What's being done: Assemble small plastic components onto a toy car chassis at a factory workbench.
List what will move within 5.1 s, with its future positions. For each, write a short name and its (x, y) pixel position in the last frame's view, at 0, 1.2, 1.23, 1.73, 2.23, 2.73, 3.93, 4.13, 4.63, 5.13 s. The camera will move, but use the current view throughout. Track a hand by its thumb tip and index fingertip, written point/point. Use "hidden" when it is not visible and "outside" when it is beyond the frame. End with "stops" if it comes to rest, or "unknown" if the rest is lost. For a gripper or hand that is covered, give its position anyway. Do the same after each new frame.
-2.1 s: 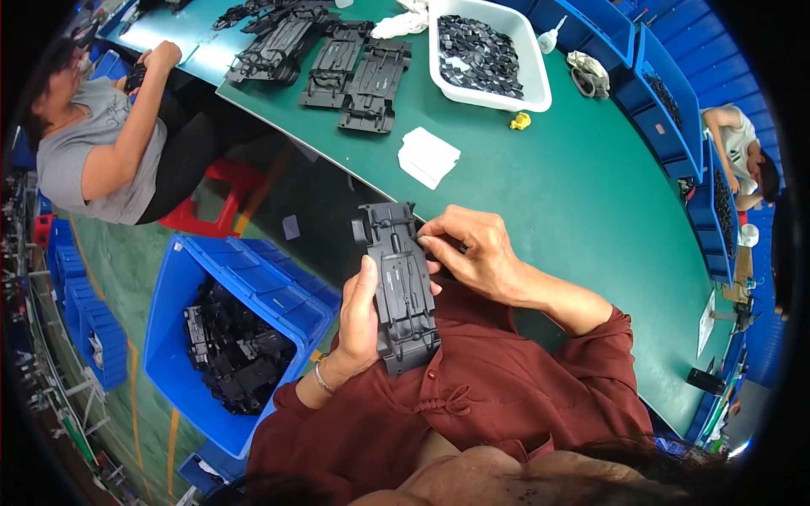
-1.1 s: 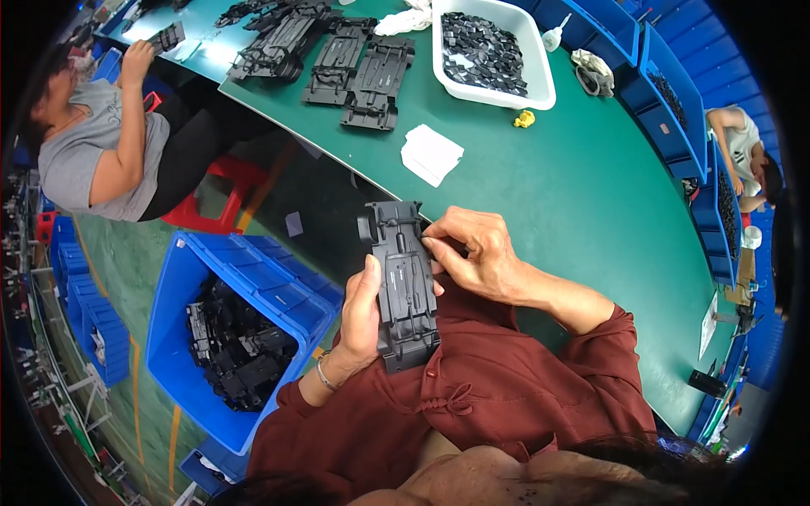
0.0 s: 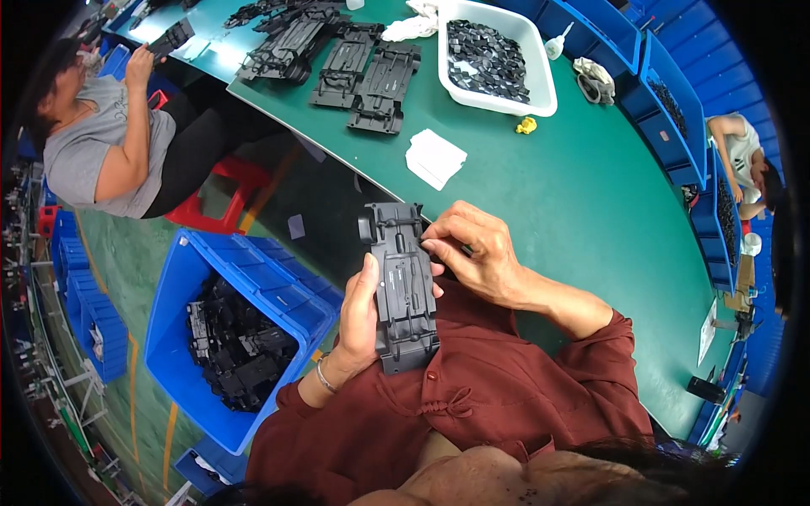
left hand: (362, 252)/(419, 249) (362, 256)/(422, 251) (363, 255)/(422, 250) (357, 247)/(414, 240) (344, 249)/(404, 236) (362, 253)/(419, 249) (365, 255)/(420, 253) (364, 255)/(418, 253) (349, 249)/(411, 239) (357, 243)/(413, 239)
right hand: (432, 242)/(432, 236) (431, 239)/(434, 235) (432, 240)/(435, 235) (430, 236)/(426, 228) (435, 228)/(423, 215) (425, 242)/(426, 236) (428, 242)/(433, 241) (427, 243)/(432, 242) (432, 226)/(423, 223) (404, 236)/(392, 222)

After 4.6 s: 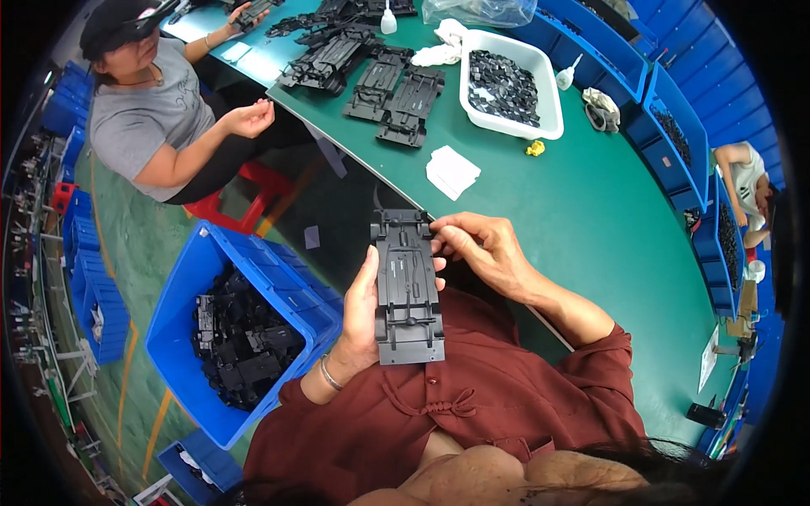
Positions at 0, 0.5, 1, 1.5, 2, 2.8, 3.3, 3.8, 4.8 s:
black toy car chassis: (406, 285) (408, 281) (407, 277) (404, 276) (347, 244) (333, 230) (308, 160) (283, 74) (258, 55)
left hand: (370, 244)/(426, 241) (376, 242)/(427, 242) (377, 237)/(428, 250) (376, 239)/(423, 252) (321, 208)/(374, 193) (336, 195)/(386, 202) (278, 124)/(352, 143) (244, 117)/(270, 103) (243, 86)/(244, 80)
right hand: (446, 230)/(438, 229) (420, 236)/(411, 221) (406, 232)/(400, 223) (401, 233)/(395, 225) (439, 161)/(428, 151) (412, 187)/(339, 152) (395, 142)/(348, 110) (356, 82)/(329, 55) (443, 65)/(422, 32)

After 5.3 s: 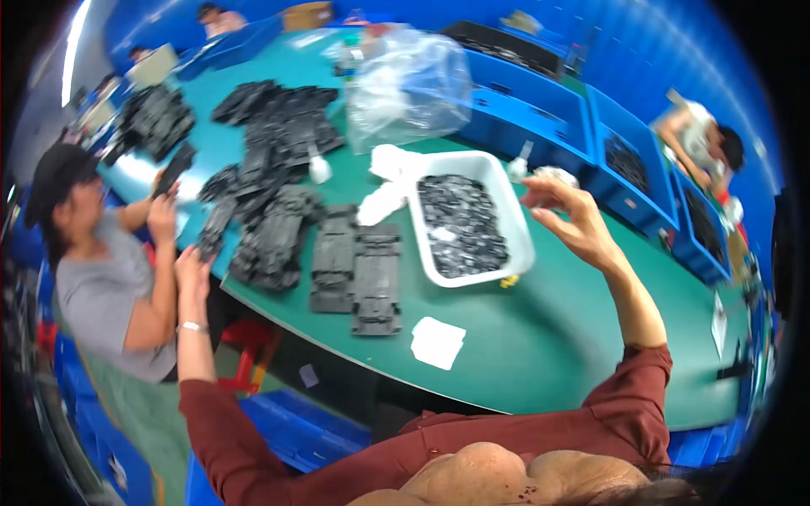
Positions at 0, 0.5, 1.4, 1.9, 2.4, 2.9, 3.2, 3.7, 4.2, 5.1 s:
white glue bottle: (319, 168) (319, 168) (319, 168) (315, 170) (388, 191) (493, 304) (504, 294) (492, 295) (488, 298) (477, 312)
left hand: (197, 246)/(195, 239) (194, 234)/(192, 231) (309, 180)/(291, 166) (315, 168)/(303, 165) (370, 184)/(370, 183) (469, 314)/(471, 301) (452, 406)/(453, 390) (407, 394)/(407, 386) stops
right hand: (538, 214)/(529, 181) (575, 218)/(570, 211) (514, 184)/(507, 165) (502, 213)/(492, 196) (485, 256)/(467, 221) (500, 306)/(480, 297) (509, 291)/(495, 289) (487, 295)/(482, 288) (476, 300)/(480, 287) (465, 317)/(463, 303)

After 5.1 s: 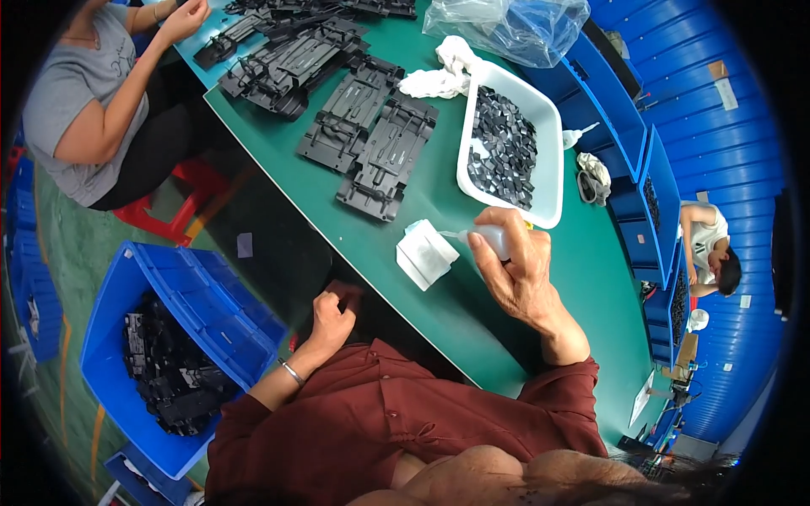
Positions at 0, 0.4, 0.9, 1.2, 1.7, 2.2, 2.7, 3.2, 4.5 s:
white glue bottle: (489, 240) (488, 241) (484, 241) (500, 243) (508, 253) (480, 34) (395, 30) stops
right hand: (474, 239)/(481, 221) (472, 239)/(481, 223) (470, 238)/(477, 223) (488, 244)/(496, 228) (519, 259)/(495, 230) (466, 37)/(459, 22) (385, 37)/(392, 24) (397, 33)/(400, 20) (504, 162)/(506, 161)

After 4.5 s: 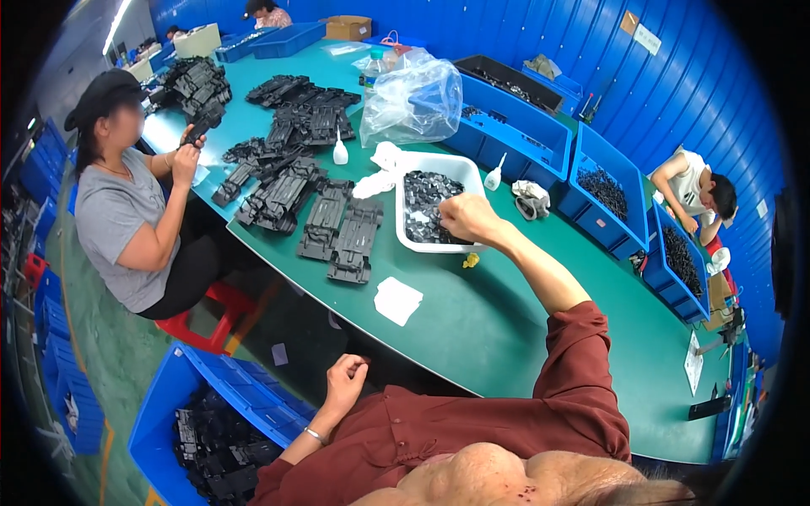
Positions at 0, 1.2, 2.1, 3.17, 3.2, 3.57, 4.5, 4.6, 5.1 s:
black toy car chassis: hidden hidden hidden (231, 444) (230, 440) (295, 389) (303, 370) (300, 367) (322, 384)
small black plastic part: hidden (453, 325) hidden (395, 380) (395, 383) hidden hidden hidden hidden
left hand: (363, 368)/(366, 362) (445, 330)/(447, 318) (194, 444)/(192, 440) (195, 457)/(199, 458) (194, 456)/(199, 457) (239, 413)/(239, 409) (257, 369)/(295, 328) (263, 371)/(303, 333) (317, 387)/(334, 356)
right hand: (449, 221)/(451, 220) (463, 330)/(466, 322) (418, 353)/(416, 353) (403, 379)/(402, 376) (402, 381)/(402, 379) (370, 378)/(368, 375) (373, 419)/(364, 411) (373, 419)/(365, 411) (326, 361)/(325, 361)

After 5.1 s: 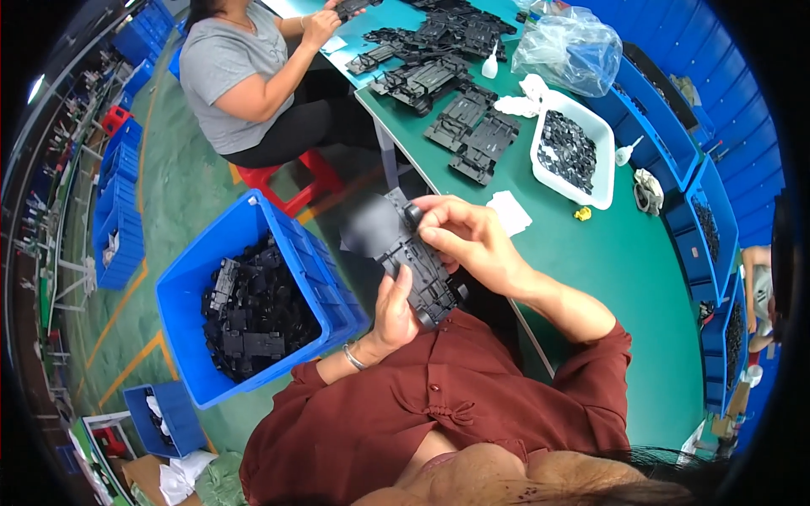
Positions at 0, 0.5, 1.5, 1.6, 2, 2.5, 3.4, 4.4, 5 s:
black toy car chassis: (408, 259) (399, 271) (350, 248) (349, 243) (380, 243) (400, 277) (377, 258) (397, 260) hidden
small black plastic part: hidden hidden (471, 280) (493, 271) (471, 270) (496, 248) (532, 215) (518, 209) (515, 206)
left hand: (400, 261)/(427, 241) (338, 258)/(403, 239) (340, 252)/(369, 231) (342, 251)/(375, 235) (377, 255)/(408, 242) (414, 310)/(421, 276) (360, 277)/(396, 266) (386, 272)/(414, 269) unknown
right hand: (429, 232)/(426, 234) (397, 236)/(397, 238) (482, 285)/(481, 277) (500, 274)/(502, 269) (482, 270)/(481, 269) (410, 266)/(410, 261) (539, 214)/(539, 219) (533, 222)/(526, 206) (534, 224)/(518, 203)

